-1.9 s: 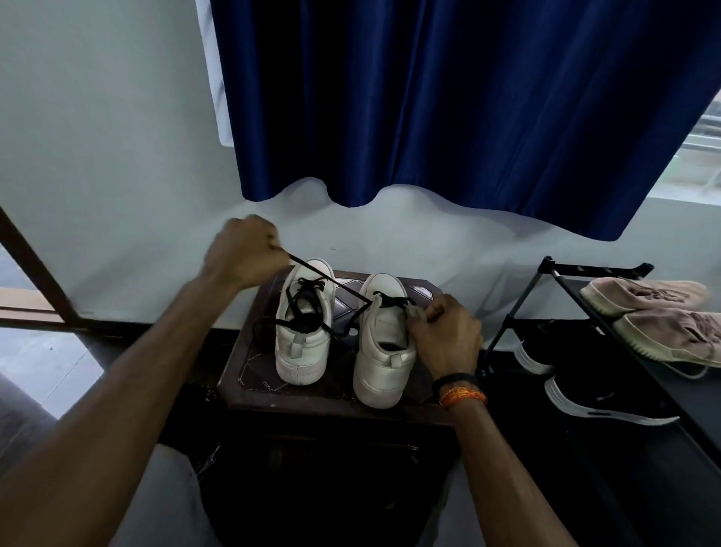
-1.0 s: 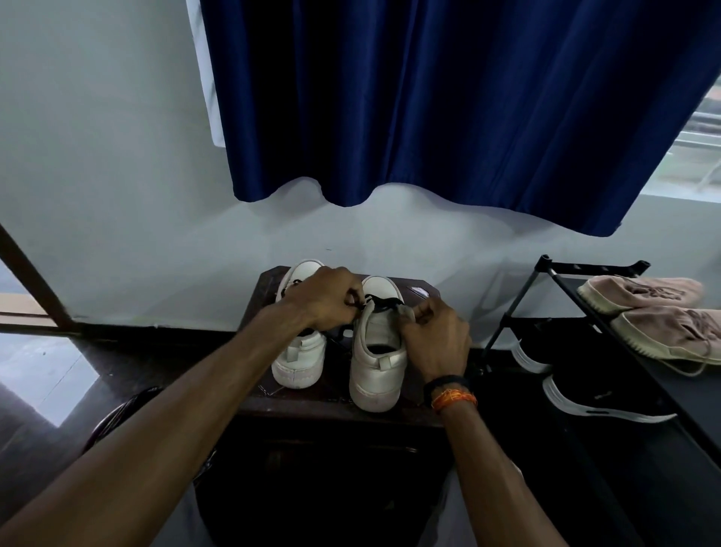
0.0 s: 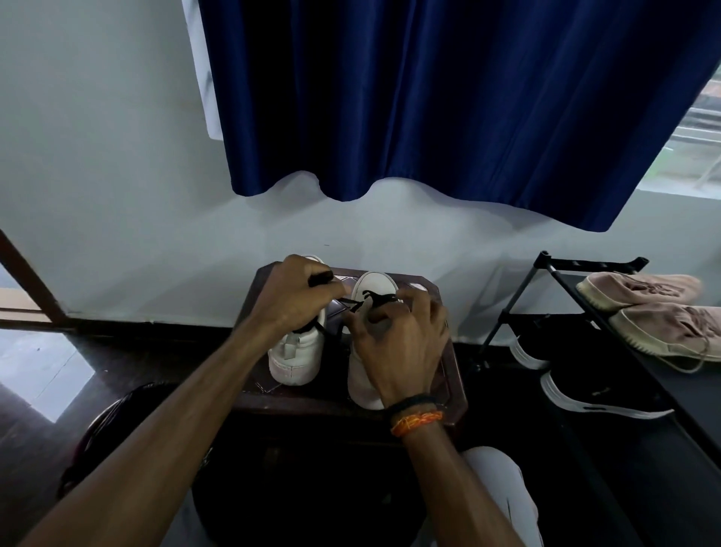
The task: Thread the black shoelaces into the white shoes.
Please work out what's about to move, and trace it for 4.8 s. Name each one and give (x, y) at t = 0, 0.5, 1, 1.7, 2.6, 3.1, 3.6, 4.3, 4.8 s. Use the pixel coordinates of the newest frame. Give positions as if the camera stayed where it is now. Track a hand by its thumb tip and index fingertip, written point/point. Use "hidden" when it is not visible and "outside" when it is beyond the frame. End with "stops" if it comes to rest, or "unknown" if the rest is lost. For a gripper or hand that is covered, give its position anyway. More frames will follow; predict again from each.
black shoelace: (363, 300) (358, 305) (355, 307) (373, 298) (365, 260) (359, 286) (364, 298) (372, 299) (390, 289)
left hand: (347, 289)/(320, 302) (331, 290)/(313, 302) (342, 269)/(330, 309) (343, 300)/(350, 305) (395, 193)/(414, 191) (343, 193)/(362, 183) (301, 239)/(289, 222) (396, 273)/(394, 274) (409, 288)/(417, 281)
right hand: (356, 306)/(371, 321) (359, 309)/(371, 326) (396, 312)/(391, 306) (393, 322)/(386, 310) (372, 273)/(372, 265) (404, 287)/(395, 293) (418, 281)/(413, 300) (423, 298)/(413, 293) (405, 272)/(410, 285)

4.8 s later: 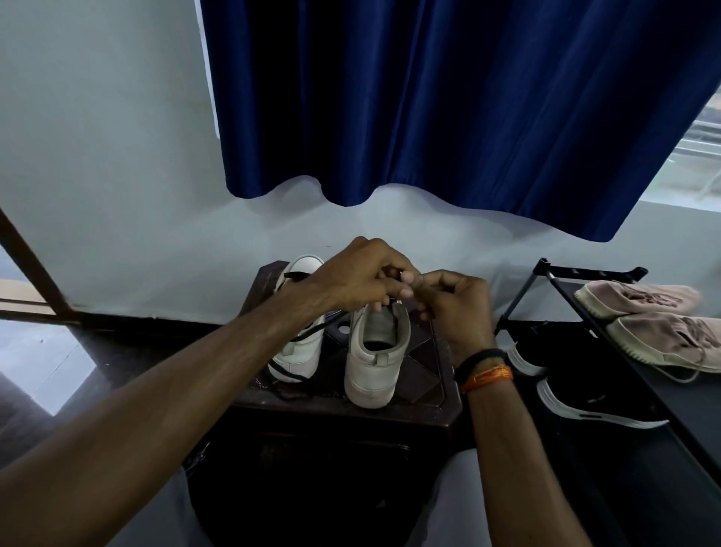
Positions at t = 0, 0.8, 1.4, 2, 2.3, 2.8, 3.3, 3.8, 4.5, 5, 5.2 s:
black shoelace: (389, 290) (391, 299) (383, 300) (379, 303) (380, 302) (387, 306) (387, 309) (387, 307) (384, 303) stops
left hand: (406, 290)/(415, 283) (380, 298)/(390, 302) (388, 308)/(396, 312) (387, 310)/(398, 311) (394, 308)/(399, 307) (399, 312)/(404, 316) (388, 313)/(397, 316) (388, 307)/(394, 309) (365, 317)/(372, 296) (357, 316)/(360, 304) (357, 315)/(360, 309)
right hand: (403, 274)/(408, 287) (407, 308)/(400, 317) (409, 316)/(402, 310) (406, 313)/(399, 310) (410, 316)/(401, 313) (413, 319)/(405, 316) (405, 317)/(400, 310) (403, 316)/(395, 311) (436, 308)/(414, 303) (429, 308)/(428, 319) (409, 322)/(401, 323)

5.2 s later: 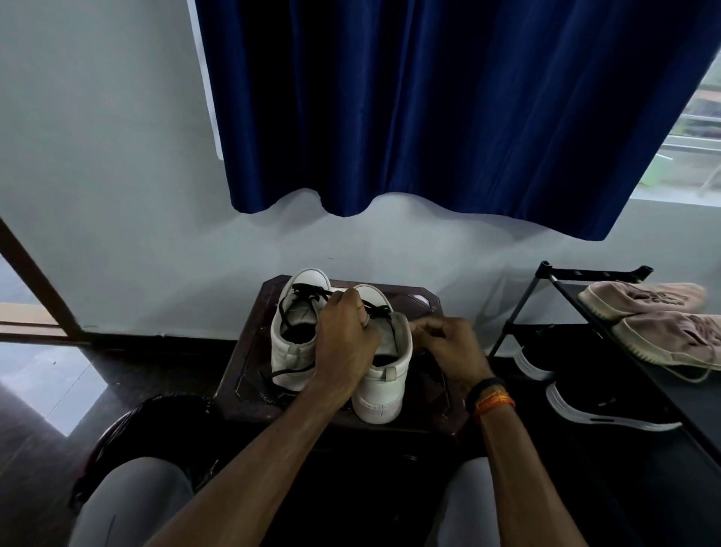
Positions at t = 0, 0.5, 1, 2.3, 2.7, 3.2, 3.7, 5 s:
left hand: (358, 326)/(360, 320) (360, 323)/(361, 320) (363, 323)/(361, 322) (365, 331)/(357, 337) (355, 330)/(351, 339) (365, 331)/(359, 323) (372, 317)/(368, 320) (351, 319)/(347, 320)
right hand: (410, 331)/(402, 332) (470, 382)/(472, 391) (428, 343)/(410, 340) (429, 331)/(425, 320) (434, 340)/(410, 332) (479, 293)/(446, 303) (455, 289)/(448, 291) (383, 314)/(377, 314)

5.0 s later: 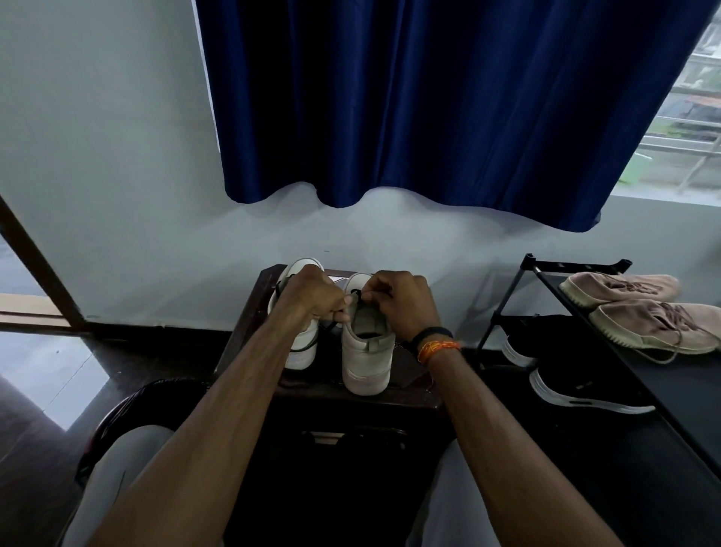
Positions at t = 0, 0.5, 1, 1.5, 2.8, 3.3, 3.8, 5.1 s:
black shoelace: (359, 295) (359, 296) (357, 294) (357, 294) (356, 298) (349, 299) (350, 298) (339, 296)
left hand: (343, 302)/(339, 303) (344, 301)/(340, 300) (347, 300)/(341, 303) (349, 301)/(342, 305) (330, 299)/(335, 303) (302, 273)/(307, 277) (303, 253)/(306, 261) (235, 238)/(245, 252)
right hand: (372, 297)/(367, 297) (359, 308)/(369, 300) (355, 304)/(368, 299) (356, 305)/(366, 298) (372, 308)/(370, 291) (383, 304)/(398, 306) (389, 296)/(404, 313) (389, 302)/(394, 311)

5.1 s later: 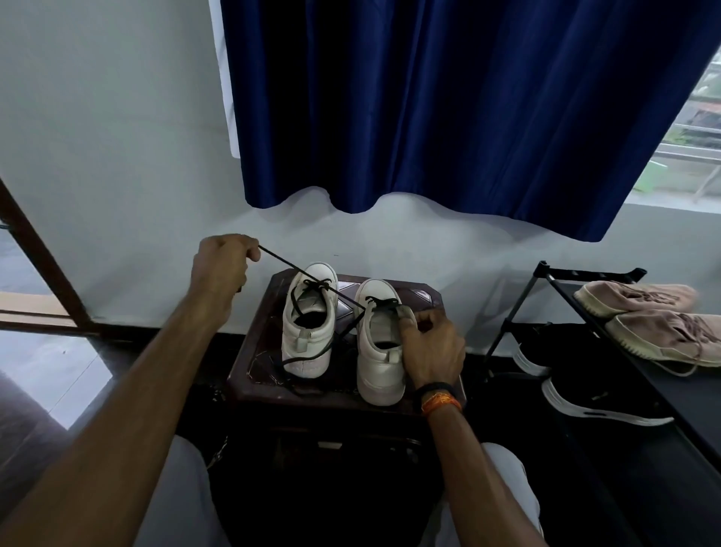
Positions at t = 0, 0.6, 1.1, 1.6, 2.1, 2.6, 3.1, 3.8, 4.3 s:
black shoelace: (356, 303) (371, 302) (367, 301) (370, 303) (363, 310) (376, 303) (371, 298) (368, 272) (360, 286)
left hand: (252, 244)/(262, 258) (356, 311)/(352, 290) (352, 308)/(339, 314) (360, 312)/(338, 325) (334, 284)/(323, 305) (354, 319)/(358, 309) (361, 265)/(347, 275) (392, 204)/(408, 195) (362, 220)/(373, 211)
right hand: (406, 311)/(410, 319) (400, 306)/(406, 308) (402, 314)/(408, 309) (369, 308)/(375, 325) (396, 317)/(391, 312) (401, 317)/(394, 307) (403, 323)/(403, 313) (363, 251)/(364, 245) (408, 269)/(387, 262)

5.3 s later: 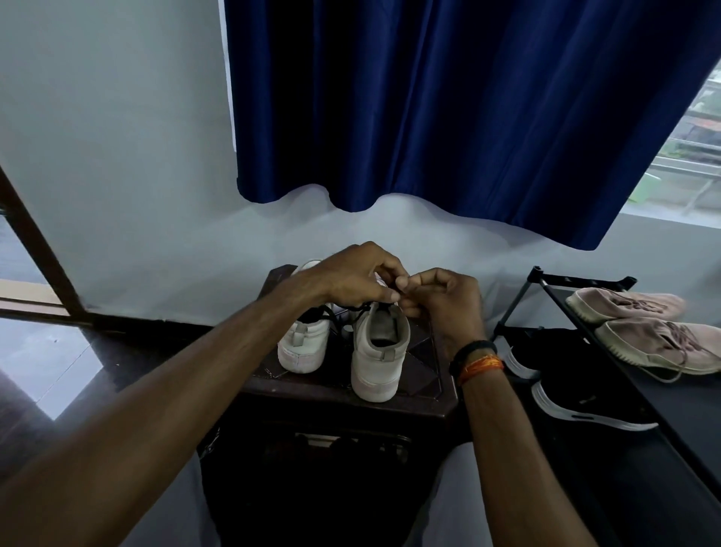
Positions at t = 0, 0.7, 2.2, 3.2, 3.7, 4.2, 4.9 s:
black shoelace: (386, 289) (389, 302) (391, 307) (395, 306) (399, 306) (391, 303) (387, 302)
left hand: (394, 296)/(405, 288) (378, 307)/(379, 306) (384, 315)/(393, 315) (381, 307)/(391, 304) (364, 313)/(367, 297) (373, 312)/(365, 312) (369, 315)/(361, 313)
right hand: (400, 283)/(407, 288) (400, 309)/(397, 309) (408, 317)/(395, 309) (412, 303)/(402, 300) (491, 313)/(492, 309) (427, 327)/(431, 343) (404, 312)/(406, 308)

